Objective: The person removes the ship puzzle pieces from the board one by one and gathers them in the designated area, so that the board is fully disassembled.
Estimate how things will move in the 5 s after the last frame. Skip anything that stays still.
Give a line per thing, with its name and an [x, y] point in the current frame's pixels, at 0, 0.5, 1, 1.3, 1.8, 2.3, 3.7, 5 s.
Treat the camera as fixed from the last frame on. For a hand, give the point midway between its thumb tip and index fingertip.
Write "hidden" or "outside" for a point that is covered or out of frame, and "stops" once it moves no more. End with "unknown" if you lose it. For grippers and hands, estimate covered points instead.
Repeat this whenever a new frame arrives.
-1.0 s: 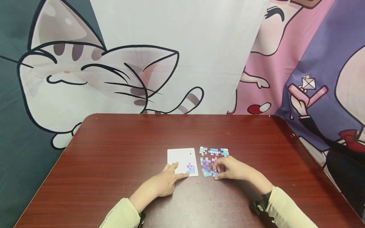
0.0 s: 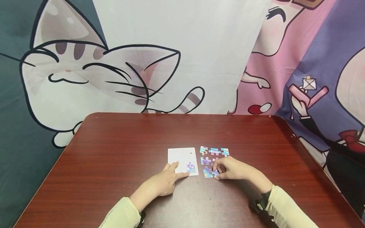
left hand: [179, 180] [179, 180] [180, 180] [180, 180] [180, 180] [180, 180] [178, 180] [175, 174]
right hand: [215, 177] [215, 178] [215, 177] [217, 177] [217, 176] [219, 176] [205, 166] [190, 169]

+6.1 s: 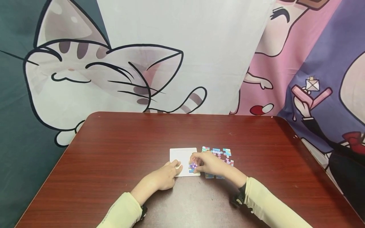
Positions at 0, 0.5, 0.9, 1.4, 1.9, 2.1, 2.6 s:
blue-purple corner puzzle piece: [193, 168] [197, 166] [205, 165] [219, 163] [229, 166] [230, 169] [232, 172]
right hand: [192, 168] [196, 167] [206, 165] [219, 163] [229, 167] [231, 169] [233, 172]

